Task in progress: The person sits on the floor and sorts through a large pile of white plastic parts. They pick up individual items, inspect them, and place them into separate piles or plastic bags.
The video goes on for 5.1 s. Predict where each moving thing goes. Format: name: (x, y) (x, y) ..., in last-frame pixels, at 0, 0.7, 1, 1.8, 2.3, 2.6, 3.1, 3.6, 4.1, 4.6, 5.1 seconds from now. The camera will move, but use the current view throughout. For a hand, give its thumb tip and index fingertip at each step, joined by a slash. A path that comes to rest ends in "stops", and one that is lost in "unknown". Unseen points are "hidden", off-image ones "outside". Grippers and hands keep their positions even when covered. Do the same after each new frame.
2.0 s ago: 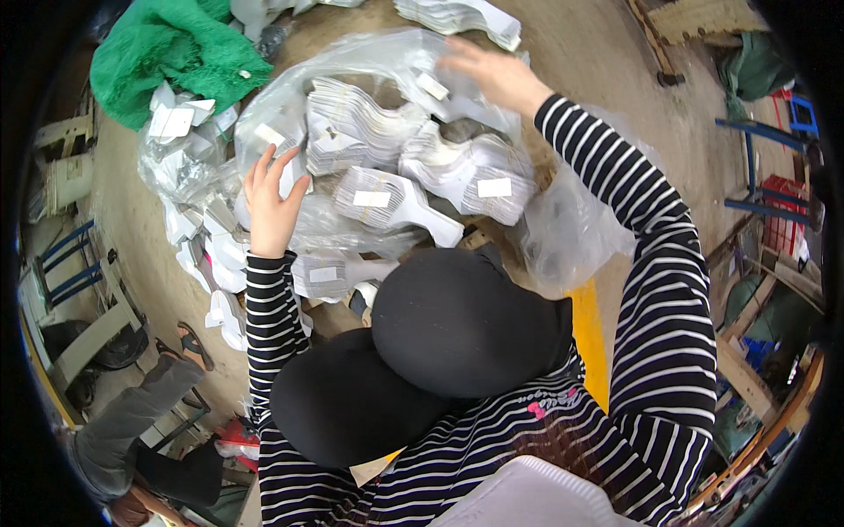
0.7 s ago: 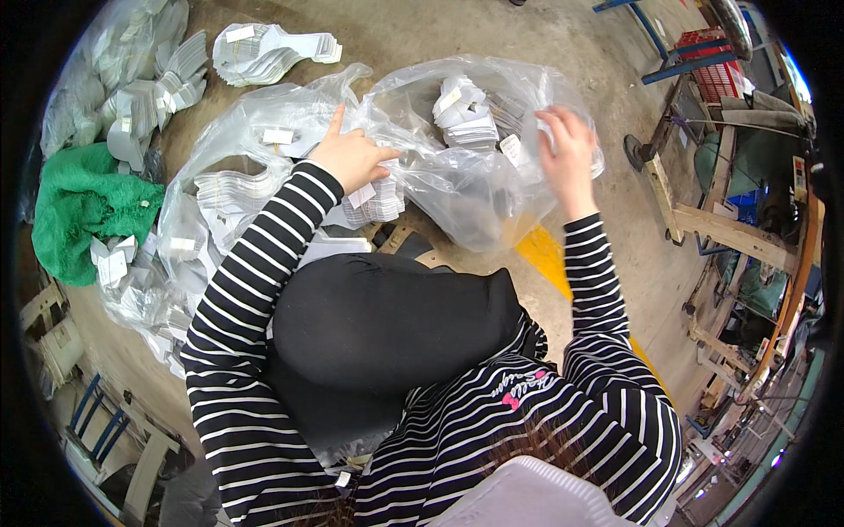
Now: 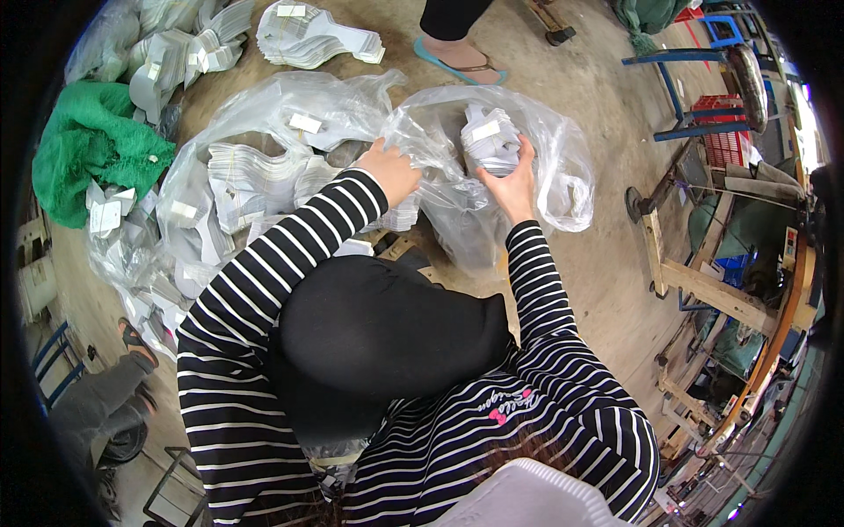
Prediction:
small clear plastic bag: (488, 169) (488, 164) (488, 145) (502, 156) stops
thick bundle of white pieces: (491, 140) (486, 133) (513, 139) (363, 151) (230, 239) (223, 246) (206, 264) (211, 267) (203, 273) (203, 276) (192, 273)
thin bundle of white pieces: hidden hidden (188, 276) (188, 276) (188, 276) (188, 276) (188, 276) (188, 276) (188, 276) (188, 262) (166, 302)
left hand: (412, 188)/(407, 178) (426, 186)/(419, 181) (457, 141)/(449, 133) (298, 94)/(330, 98) (226, 238)/(236, 213) (228, 246)/(225, 207) (233, 259)/(208, 208) (226, 286)/(213, 272) (227, 286)/(217, 274) (215, 257)/(190, 255) (160, 287)/(151, 290)
right hand: (481, 169)/(522, 136) (479, 164)/(509, 123) (518, 144)/(538, 110) (463, 174)/(485, 26) (292, 235)/(228, 199) (251, 237)/(221, 176) (247, 242)/(214, 198) (261, 232)/(228, 184) (254, 237)/(227, 184) (254, 234)/(231, 187) (238, 227)/(223, 179)

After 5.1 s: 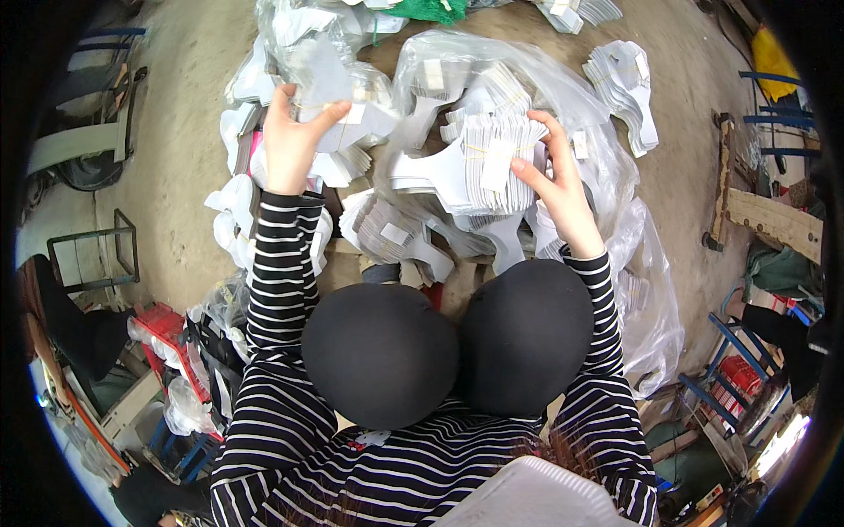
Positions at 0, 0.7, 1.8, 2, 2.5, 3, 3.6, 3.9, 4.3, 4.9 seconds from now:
thick bundle of white pieces: (485, 165) (490, 162) (490, 162) (490, 162) (481, 137) (421, 104) (442, 181) (441, 182) (445, 113) (437, 146)
thin bundle of white pieces: (336, 121) (405, 143) (547, 77) (627, 115) (611, 176) (573, 144) (440, 117) (430, 121) (405, 143) (442, 133)
left hand: (340, 101)/(314, 89) (346, 100)/(386, 102) outside (469, 32)/(469, 14) (451, 174)/(432, 96) (359, 100)/(407, 97) (404, 129)/(390, 103) (392, 141)/(386, 109) (378, 150)/(398, 127) (417, 170)/(397, 112)
right hand: (513, 166)/(529, 116) (495, 105)/(513, 67) (545, 171)/(554, 46) (584, 182)/(636, 76) (582, 227)/(622, 154) (545, 212)/(595, 119) (453, 186)/(459, 102) (445, 182)/(442, 114) (468, 134)/(469, 125) (452, 180)/(445, 166)

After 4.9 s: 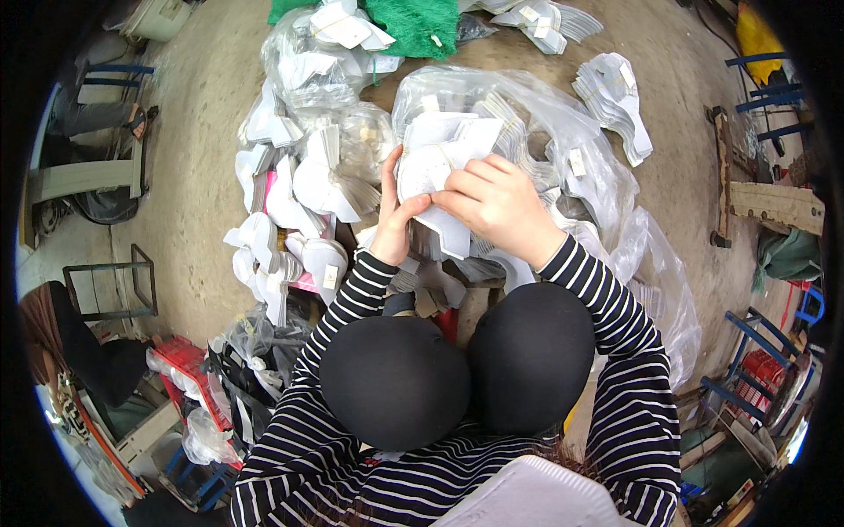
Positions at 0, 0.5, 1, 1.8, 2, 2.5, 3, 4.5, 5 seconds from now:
thick bundle of white pieces: (439, 178) (437, 158) (446, 159) (454, 145) stops
thin bundle of white pieces: (442, 165) (392, 199) (401, 205) (469, 196) (466, 197) (470, 207) (460, 209) (464, 194) (474, 180)
left hand: (423, 201)/(401, 148) (362, 207)/(391, 171) (379, 214)/(391, 160) (445, 236)/(431, 166) (456, 228)/(441, 170) (448, 227)/(460, 193) (446, 218)/(439, 181) (451, 207)/(445, 202) (450, 200)/(449, 200)
right hand: (455, 208)/(447, 196) (469, 175)/(470, 160) (474, 194)/(479, 186) (486, 187)/(479, 170) (485, 184)/(474, 159) (486, 180)/(485, 185) (463, 210)/(493, 195) (477, 224)/(482, 211) (478, 228)/(485, 232)

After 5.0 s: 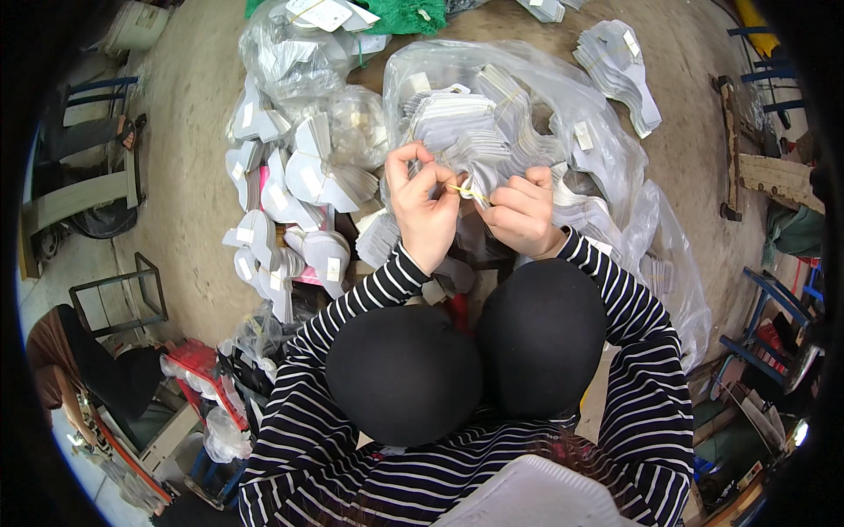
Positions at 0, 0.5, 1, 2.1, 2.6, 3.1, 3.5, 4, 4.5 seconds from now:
thick bundle of white pieces: (451, 121) (451, 121) (451, 121) (449, 133) (536, 163) (572, 183) (652, 152) outside outside
thin bundle of white pieces: (475, 161) (473, 159) (464, 185) (470, 182) (486, 106) (570, 118) (662, 80) hidden hidden
left hand: (451, 184)/(449, 184) (446, 184)/(434, 189) (433, 213)/(425, 195) (394, 164)/(385, 143) (481, 172)/(468, 120) (576, 190)/(595, 97) (463, 408)/(513, 354) (472, 428)/(475, 399) (426, 411)/(474, 385)
right hand: (482, 211)/(490, 217) (474, 233)/(472, 226) (466, 183)/(471, 133) (489, 185)/(494, 147) (590, 142)/(531, 121) (628, 168)/(574, 136) (695, 169)/(657, 119) (748, 53)/outside outside

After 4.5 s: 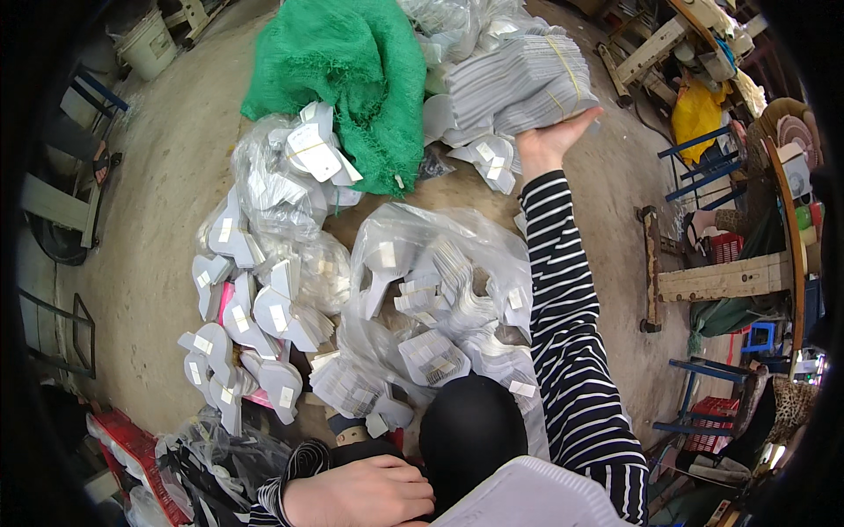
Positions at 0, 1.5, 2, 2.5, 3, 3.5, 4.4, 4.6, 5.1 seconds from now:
small clear plastic bag: (588, 402) (588, 402) (588, 402) (588, 402) (588, 402) (588, 402) (588, 402) (588, 402) (558, 420)
thick bundle of white pieces: (527, 90) (462, 122) stops
thin bundle of white pieces: (508, 40) (466, 80) stops
bundle of white curved pieces: hidden (550, 222) (542, 222) (548, 248) (557, 262) stops
thick bundle of white pieces: (581, 401) (581, 401) (581, 401) (581, 401) (581, 401) (581, 401) (550, 400) (550, 402) (535, 409)
left hand: (398, 520)/(433, 500) (438, 500)/(439, 477) (433, 503)/(438, 477) (438, 505)/(441, 478) (443, 458)/(449, 428) (526, 506)/(548, 487) (506, 508)/(526, 489) unknown
right hand: (606, 108)/(565, 76) (550, 251)/(580, 221) (550, 256)/(565, 229) (555, 285)/(573, 256) (562, 290)/(577, 266) (575, 418)/(568, 413) (536, 413)/(556, 407) (537, 414)/(550, 410) (531, 434)/(532, 431)

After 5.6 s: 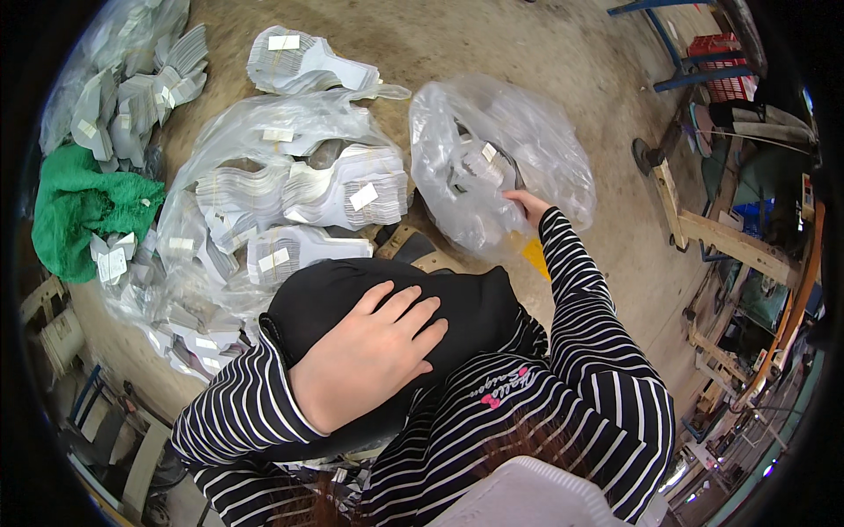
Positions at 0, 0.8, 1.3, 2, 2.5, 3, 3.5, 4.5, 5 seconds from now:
small clear plastic bag: (498, 165) (437, 140) stops
thick bundle of white pieces: (484, 165) (523, 150) (311, 113) (227, 117) (186, 213) (216, 251) (193, 283) (199, 298) (209, 306)
thin bundle of white pieces: (206, 339) (206, 339) (206, 339) (206, 339) (206, 339) (211, 320) (192, 365) (231, 275) (216, 215)
left hand: (425, 367)/(441, 325) (439, 324)/(469, 270) (285, 231)/(262, 160) (203, 333)/(192, 320) (239, 342)/(228, 341) (217, 326)/(211, 340) (191, 382)/(190, 360) (198, 327)/(209, 284) (195, 328)/(189, 293)
right hand: (498, 194)/(494, 198) (547, 216)/(552, 180) (401, 181)/(395, 89) (302, 163)/(292, 114) (241, 219)/(225, 196) (244, 250)/(245, 234) (205, 259)/(190, 233) (201, 255)/(214, 251) (182, 176)/(184, 219)

